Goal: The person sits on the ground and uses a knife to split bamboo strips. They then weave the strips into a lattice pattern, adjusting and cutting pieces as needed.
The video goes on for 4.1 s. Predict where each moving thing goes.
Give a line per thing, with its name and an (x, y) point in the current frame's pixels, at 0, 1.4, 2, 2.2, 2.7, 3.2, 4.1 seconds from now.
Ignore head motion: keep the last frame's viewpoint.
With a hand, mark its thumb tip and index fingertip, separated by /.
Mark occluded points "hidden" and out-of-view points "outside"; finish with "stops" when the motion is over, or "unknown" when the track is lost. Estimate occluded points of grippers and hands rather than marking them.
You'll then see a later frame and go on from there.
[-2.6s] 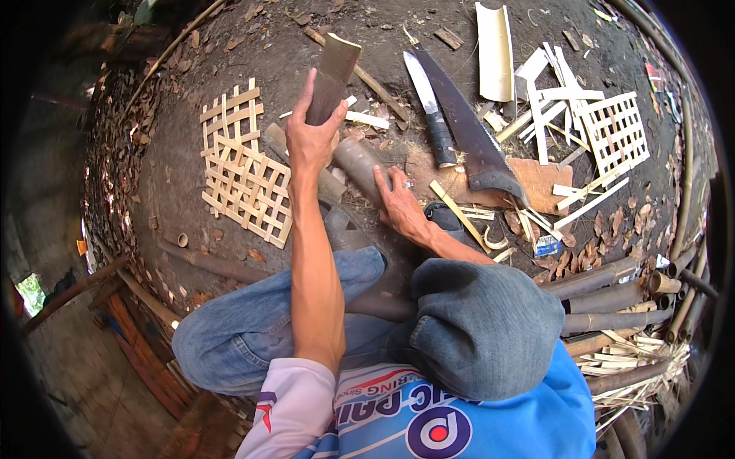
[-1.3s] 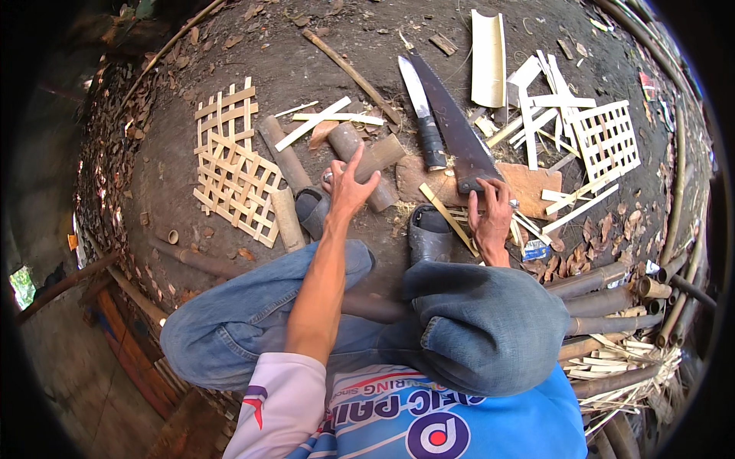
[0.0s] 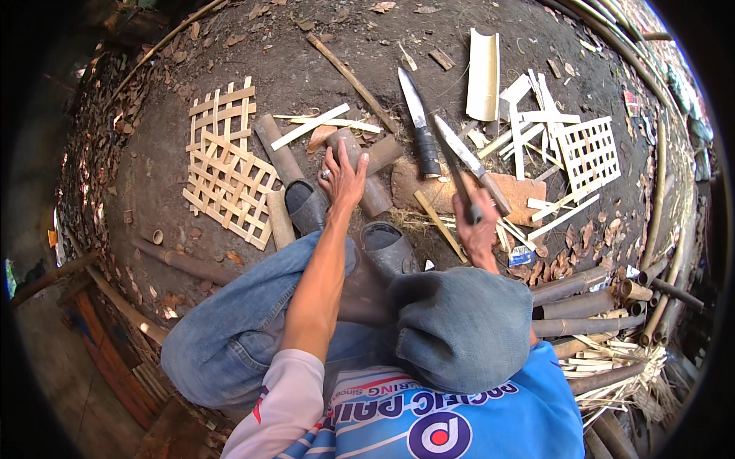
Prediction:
dark-bladed hand saw: (456, 172) (399, 200) (407, 220) (386, 173) (394, 194) (409, 219) (398, 210)
left hand: (364, 157)/(339, 139) (379, 177)/(364, 150) stops
right hand: (455, 199)/(458, 182) (414, 236)/(412, 208) (423, 251)/(421, 222) (406, 216)/(401, 185) (417, 234)/(409, 206) (430, 259)/(425, 233) (425, 245)/(422, 219)

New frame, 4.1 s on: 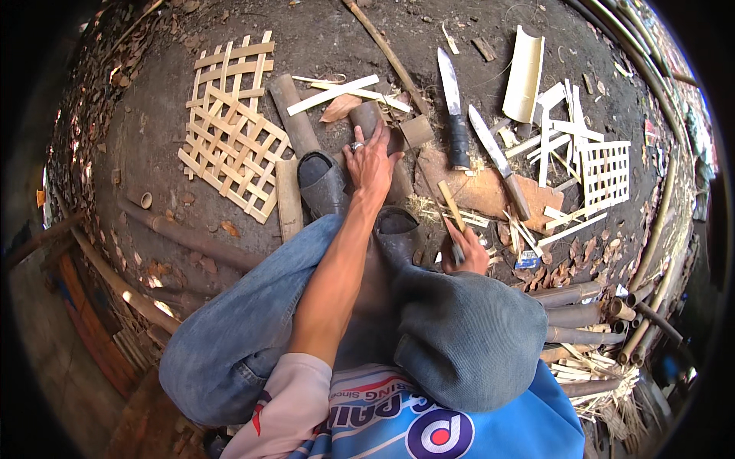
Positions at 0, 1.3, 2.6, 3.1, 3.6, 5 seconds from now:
dark-bladed hand saw: (434, 201) (432, 193) (440, 215) (432, 207) (430, 195) (426, 158)
right hand: (447, 239)/(449, 212) (436, 225)/(441, 199) (444, 256)/(449, 231) (439, 242)/(441, 218) (437, 234)/(442, 211) (432, 200)/(442, 169)

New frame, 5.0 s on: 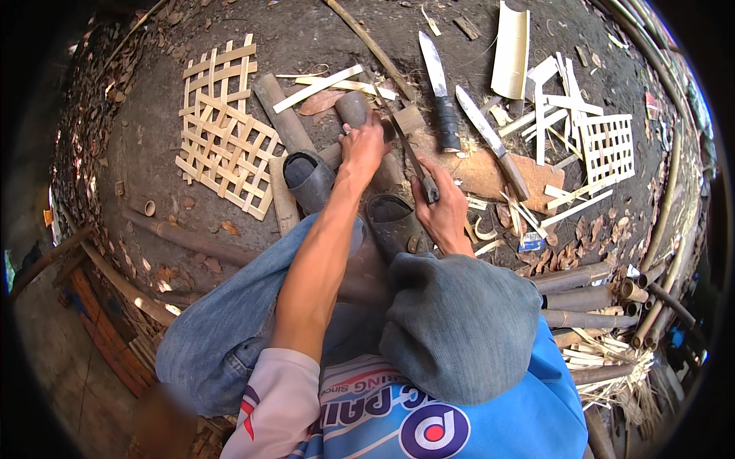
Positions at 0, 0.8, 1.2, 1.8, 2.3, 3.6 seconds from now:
dark-bladed hand saw: (405, 143) (410, 148) (415, 145) (425, 183) (420, 175) (418, 163)
left hand: (385, 146)/(372, 116) (384, 148)/(373, 130) (388, 149)/(376, 137) (383, 148)/(372, 135) stops
right hand: (416, 185)/(422, 153) (426, 197)/(426, 166) (433, 198)/(432, 172) (439, 227)/(439, 201) (436, 216)/(437, 191) (429, 211)/(432, 186)

